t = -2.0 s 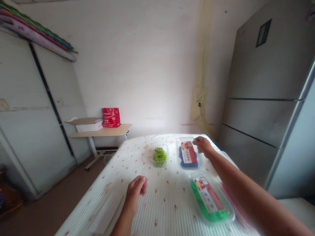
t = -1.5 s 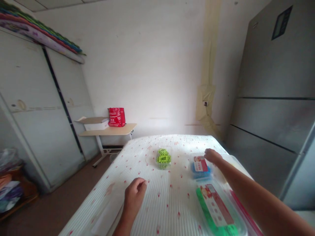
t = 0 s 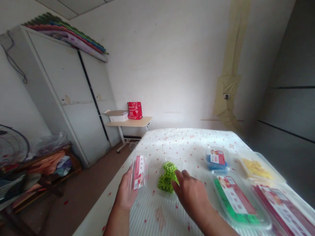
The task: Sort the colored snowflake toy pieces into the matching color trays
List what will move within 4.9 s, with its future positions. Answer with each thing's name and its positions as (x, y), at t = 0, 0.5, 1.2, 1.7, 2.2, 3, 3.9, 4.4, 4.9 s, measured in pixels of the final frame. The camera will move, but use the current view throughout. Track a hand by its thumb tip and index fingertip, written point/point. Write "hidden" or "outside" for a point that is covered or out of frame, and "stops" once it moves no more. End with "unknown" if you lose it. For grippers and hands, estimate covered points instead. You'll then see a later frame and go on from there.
clear tub for lime pieces: (169, 179) (168, 181) (168, 181) (168, 181) (168, 181) (169, 180) (197, 146) (209, 132) (224, 143)
clear labeled lid for lime tub: (139, 172) (162, 171) (169, 174) (169, 174) (169, 174) (170, 174) (200, 140) (212, 126) (227, 137)
bunch of lime green toy pieces: (169, 177) (169, 181) (169, 181) (169, 181) (169, 181) (169, 181) (198, 147) (211, 133) (225, 143)
left hand: (131, 168)/(139, 160) (153, 158)/(156, 158) (164, 164)/(164, 163) (165, 159)/(162, 163) (164, 160)/(162, 163) (161, 161)/(163, 163) unknown
right hand: (175, 183)/(174, 176) (175, 160)/(174, 151) (180, 162)/(180, 162) (180, 159)/(179, 164) (179, 160)/(180, 162) (182, 160)/(182, 161) outside/(314, 175) (293, 176)/(287, 173) (285, 176)/(282, 175)

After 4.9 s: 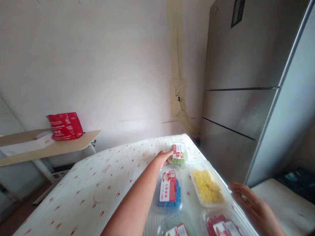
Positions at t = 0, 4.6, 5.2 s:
lidded container of blue pieces: (168, 190) outside outside
clear tub of yellow pieces: (207, 186) outside outside
clear tub for lime pieces: (177, 157) (172, 165) (172, 165)
clear labeled lid for lime tub: (178, 151) (171, 160) (171, 160)
bunch of lime green toy pieces: (177, 159) (170, 168) (170, 168)
right hand: (232, 195)/(229, 191) outside (155, 178)/(159, 173)

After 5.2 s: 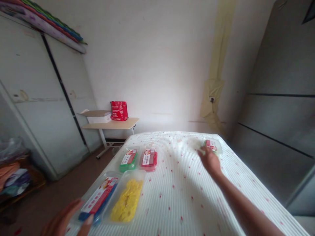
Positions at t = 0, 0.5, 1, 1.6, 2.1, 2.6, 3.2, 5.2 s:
clear tub for lime pieces: (212, 148) (204, 150) (168, 191) (156, 196) (159, 197) (185, 198) (180, 203) hidden
clear labeled lid for lime tub: (212, 144) (205, 146) (169, 185) (156, 190) (159, 190) (185, 191) (185, 199) (217, 172)
bunch of lime green toy pieces: (211, 149) (204, 152) (168, 193) (156, 197) (158, 197) (184, 199) (177, 201) hidden
right hand: (197, 154)/(199, 152) (208, 149)/(207, 148) (177, 192)/(183, 199) (184, 190)/(182, 205) (166, 200)/(172, 204) (198, 203)/(197, 205) (193, 175)/(191, 173) (220, 165)/(223, 169)

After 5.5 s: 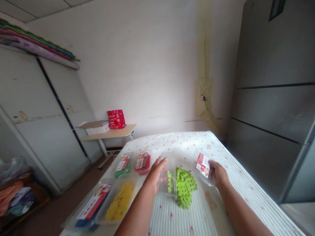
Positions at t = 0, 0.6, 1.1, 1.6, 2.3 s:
clear tub for lime pieces: (167, 178) (160, 175) (158, 174) (200, 153) (200, 153)
clear labeled lid for lime tub: (204, 167) (202, 170) (190, 215) (205, 189) (215, 180)
bunch of lime green toy pieces: (183, 186) (191, 192) (191, 192) (191, 192) (195, 198)
left hand: (166, 158)/(163, 156) (152, 165)/(155, 161) (147, 171)/(155, 166) (159, 172)/(161, 168) (198, 190)/(195, 177)
right hand: (207, 161)/(211, 163) (205, 161)/(207, 163) (180, 192)/(175, 188) (198, 164)/(198, 166) (211, 162)/(207, 155)

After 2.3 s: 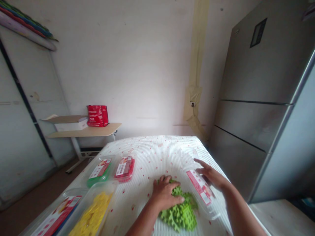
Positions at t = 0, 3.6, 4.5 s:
clear labeled lid for lime tub: (201, 188) (220, 198) (220, 198)
clear tub for red pieces: (125, 169) (142, 205) (146, 210)
clear labeled lid for red tub: (124, 165) (143, 200) (151, 205)
bunch of lime green toy pieces: (179, 208) (176, 229) (176, 229)
bunch of red toy pieces: (125, 170) (140, 205) (145, 209)
left hand: (183, 199)/(181, 185) (124, 202)/(146, 194) (133, 208)/(144, 190)
right hand: (197, 169)/(194, 161) (156, 196)/(155, 191) (163, 180)/(162, 174)

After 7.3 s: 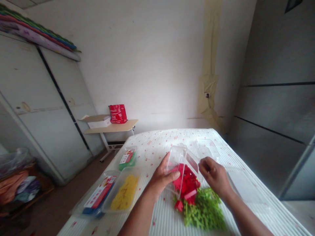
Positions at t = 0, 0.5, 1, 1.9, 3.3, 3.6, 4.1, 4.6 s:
clear tub for red pieces: (177, 170) (164, 163) (169, 146) (180, 150) (185, 151) (186, 150) (188, 148) (188, 148)
clear labeled lid for red tub: (191, 161) (192, 152) (208, 141) (217, 139) (234, 139) (233, 139) (248, 154) (243, 179)
left hand: (176, 173)/(168, 154) (160, 163)/(159, 157) (158, 145)/(165, 147) (177, 154)/(167, 146) (178, 150)/(180, 147) (180, 149)/(181, 146) (178, 147)/(177, 139) (171, 179)/(174, 167)
right hand: (201, 164)/(203, 170) (202, 165)/(202, 166) (220, 154)/(224, 149) (230, 152)/(235, 148) (250, 149)/(256, 148) (249, 149)/(254, 148) (270, 162)/(270, 159) (274, 193)/(272, 188)

